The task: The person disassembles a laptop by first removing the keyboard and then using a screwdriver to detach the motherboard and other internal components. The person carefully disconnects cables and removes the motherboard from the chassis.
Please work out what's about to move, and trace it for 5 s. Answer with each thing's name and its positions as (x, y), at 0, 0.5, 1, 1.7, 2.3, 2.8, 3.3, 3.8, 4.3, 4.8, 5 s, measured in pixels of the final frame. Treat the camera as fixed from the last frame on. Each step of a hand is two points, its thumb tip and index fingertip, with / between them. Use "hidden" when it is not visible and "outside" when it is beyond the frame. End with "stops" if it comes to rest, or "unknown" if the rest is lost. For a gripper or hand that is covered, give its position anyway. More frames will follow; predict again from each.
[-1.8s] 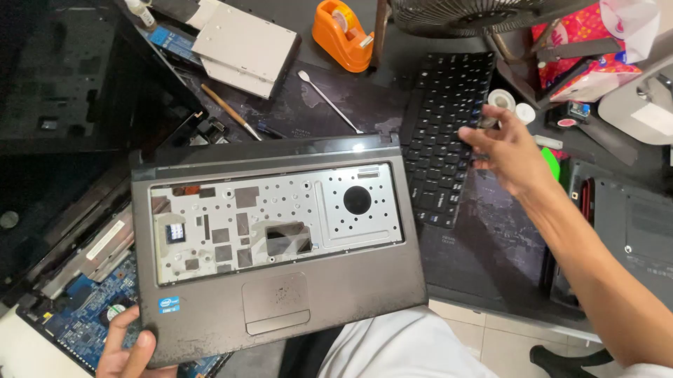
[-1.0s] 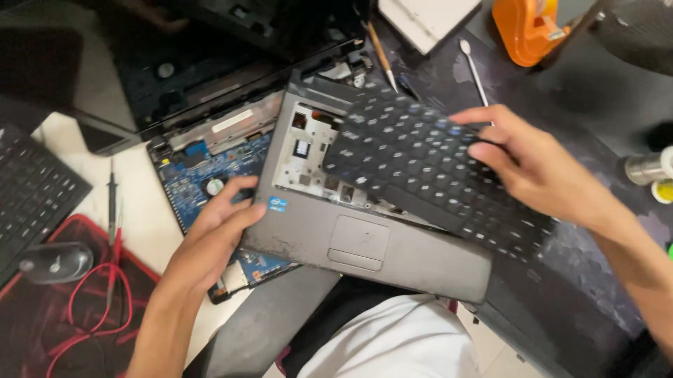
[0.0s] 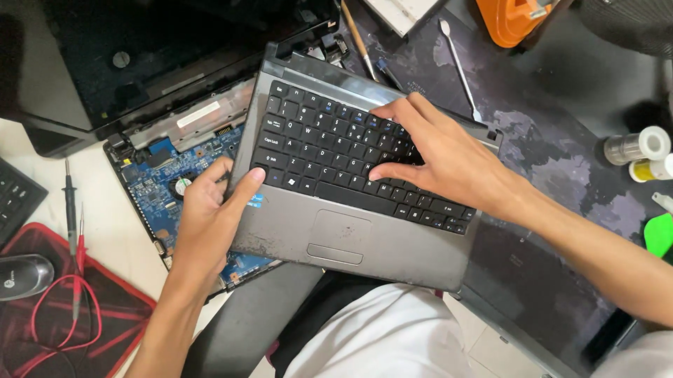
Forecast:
black laptop keyboard: (363, 158) (367, 162) (361, 157) (383, 142) (362, 142) (349, 171) (351, 188) (295, 200) (235, 207) (229, 216) (207, 219)
gray laptop top case with touchpad: (360, 178) (361, 180) (359, 178) (364, 189) (369, 193) stops
left hand: (259, 175)/(261, 178) (264, 181)/(261, 182) (258, 184)/(255, 187) (250, 173)/(251, 186) (255, 202)/(267, 174) (250, 247)/(249, 231) (255, 241)/(245, 227) (235, 198)/(238, 182) (242, 192)/(231, 166) (248, 198)/(246, 168) (240, 211)/(241, 171)
right hand: (372, 180)/(379, 112) (380, 175)/(387, 89) (362, 209)/(379, 111) (392, 127)/(405, 100) (404, 132)/(397, 104) (419, 169)/(428, 144) (412, 206)/(417, 169) (351, 225)/(326, 162) (463, 68)/(461, 41) (395, 113)/(399, 65) (376, 148)/(370, 101)

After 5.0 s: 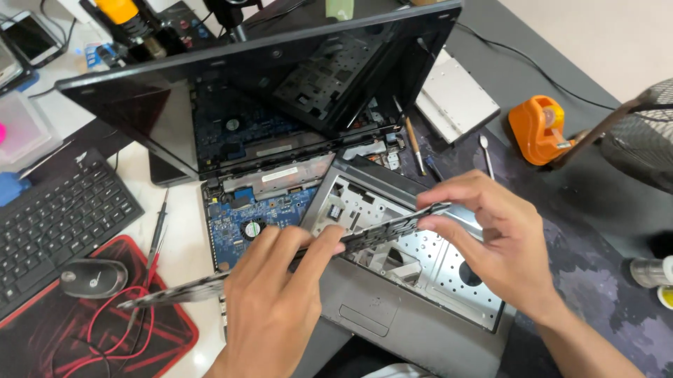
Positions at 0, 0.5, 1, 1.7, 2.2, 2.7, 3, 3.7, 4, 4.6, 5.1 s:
black laptop keyboard: (300, 257) (300, 264) (288, 267) (284, 249) (288, 240) stops
silver metal pry tool: (489, 166) (489, 166) (489, 166) (495, 182) (515, 177) (549, 205) (397, 234) (397, 242) (371, 221) (367, 212) (418, 220)
left hand: (320, 258)/(335, 227) (319, 255)/(337, 226) (310, 263)/(333, 229) (316, 251)/(338, 212) (315, 236)/(331, 200) (344, 224)/(328, 220) (327, 237)/(335, 205) (339, 223)/(339, 209) (342, 221)/(339, 204) stops
right hand: (427, 231)/(428, 196) (437, 222)/(435, 206) (428, 224)/(431, 216) (499, 200)/(507, 184) (521, 199)/(525, 179) (535, 204)/(549, 172) (399, 253)/(385, 236) (376, 239)/(379, 225) (374, 235)/(370, 217) (367, 222)/(369, 204) (385, 219)/(368, 206)

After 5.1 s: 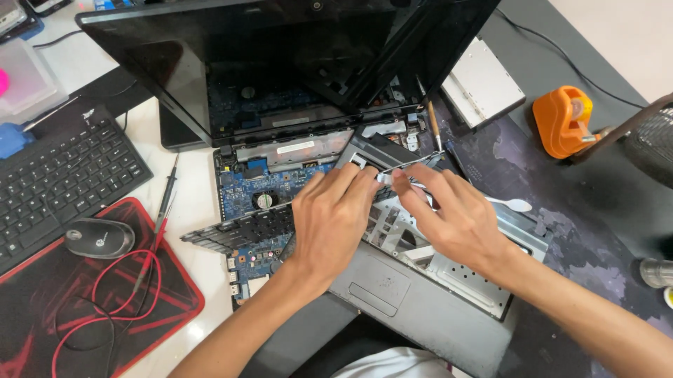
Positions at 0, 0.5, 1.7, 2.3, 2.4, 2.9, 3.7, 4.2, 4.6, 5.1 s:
black laptop keyboard: (313, 210) (317, 214) (320, 215) (324, 217) (325, 216) (315, 206) (303, 207) (371, 189) (432, 220) (456, 237)
silver metal pry tool: (452, 194) (459, 194) (471, 195) (475, 190) (480, 188) (500, 198) (492, 187) (509, 210) (519, 209) (532, 210)
left hand: (376, 188)/(372, 177) (374, 192)/(376, 182) (382, 195)/(381, 185) (386, 189)/(382, 188) (385, 191)/(383, 187) (385, 188)/(375, 179) (371, 191)/(362, 185) (315, 154)/(295, 153) (370, 208)/(359, 175) (337, 243)/(345, 255)
right hand: (415, 192)/(400, 177) (405, 187)/(412, 187) (425, 197)/(411, 185) (423, 198)/(417, 188) (428, 200)/(418, 187) (449, 197)/(420, 180) (445, 203)/(452, 190) (471, 223)/(457, 187) (485, 220)/(472, 210) (486, 225)/(482, 209)

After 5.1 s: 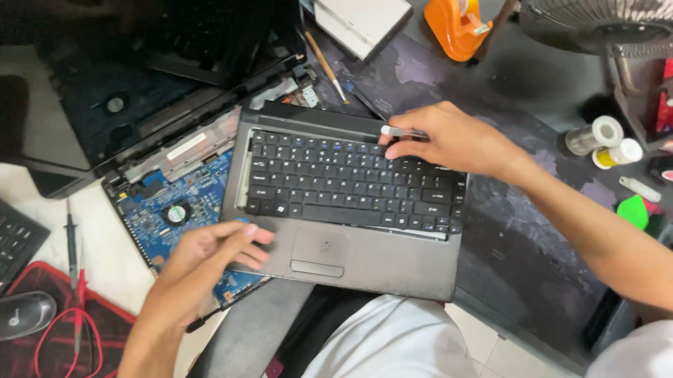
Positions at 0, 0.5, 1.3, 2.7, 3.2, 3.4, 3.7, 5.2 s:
black laptop keyboard: (355, 184) (357, 191) (568, 224) outside hidden hidden hidden hidden
gray laptop top case with touchpad: (347, 205) (342, 204) (544, 238) outside hidden hidden hidden hidden
silver metal pry tool: (405, 132) (485, 217) outside (473, 118) (450, 125) (442, 128) stops
black display cable with connector: (154, 190) (154, 190) (154, 190) (154, 190) (154, 190) (154, 190) (154, 190) (153, 205)
left hand: (250, 231)/(269, 238) (251, 189)/(221, 149) (408, 189)/(404, 161) (548, 264)/(540, 218) (295, 216)/(286, 184) (138, 209)/(123, 223) (72, 231)/(68, 232) (106, 224)/(97, 216)
right hand: (388, 157)/(383, 141) (462, 223)/(477, 183) outside (485, 149)/(472, 116) (414, 116)/(432, 96) (295, 145)/(296, 132) (173, 214)/(166, 203) (365, 150)/(366, 137)

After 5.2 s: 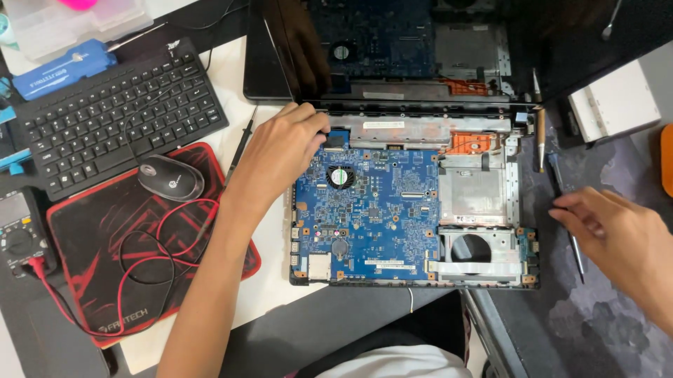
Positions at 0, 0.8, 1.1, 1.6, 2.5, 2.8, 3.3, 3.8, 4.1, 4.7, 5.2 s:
black screwdriver with blue cap: (565, 210) (568, 209) (562, 209) (548, 200) (511, 175) (445, 157) (426, 185) (417, 200) (407, 208) (416, 198) (417, 202)
black display cable with connector: (334, 142) (337, 141) (338, 140) (339, 142) (342, 147) (345, 147) (343, 148) (343, 146) (343, 145) (344, 145) (342, 130)
left hand: (324, 143)/(322, 133) (333, 142)/(328, 132) (342, 147)/(335, 134) (338, 142)/(330, 138) (323, 154)/(321, 147) (316, 163)/(321, 149) (317, 160)/(321, 150) (321, 155)/(321, 148) (320, 154)/(321, 148) (319, 154)/(320, 149) (326, 144)/(322, 141)
right hand: (558, 215)/(566, 204) (574, 237)/(588, 214) (573, 247)/(585, 222) unknown

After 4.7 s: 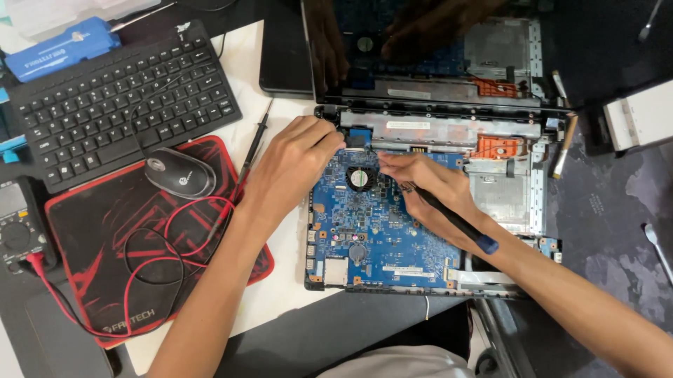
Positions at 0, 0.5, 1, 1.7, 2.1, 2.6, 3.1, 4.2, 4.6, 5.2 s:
black screwdriver with blue cap: (433, 203) (434, 206) (437, 186) (489, 195) (491, 191) (500, 189) (498, 192) (553, 181) (549, 222) (553, 234)
black display cable with connector: (356, 141) (356, 125) (352, 132) (328, 124) (301, 116) (296, 97) (320, 98) (331, 135) (335, 149) (335, 149)
left hand: (334, 152)/(336, 145) (342, 141)/(338, 137) (352, 152)/(347, 123) (335, 135)/(333, 116) (310, 124)/(309, 114) (317, 107)/(310, 99) (331, 106)/(324, 94) (383, 165)/(391, 156) (431, 254)/(446, 248) (429, 259)/(461, 259)
right hand: (408, 184)/(399, 177) (404, 183)/(393, 176) (407, 169)/(393, 159) (431, 185)/(435, 180) (433, 182)/(440, 179) (437, 181)/(441, 179) (434, 186)/(440, 182) (571, 199)/(553, 187) (530, 220)/(538, 196) (530, 233)/(530, 224)

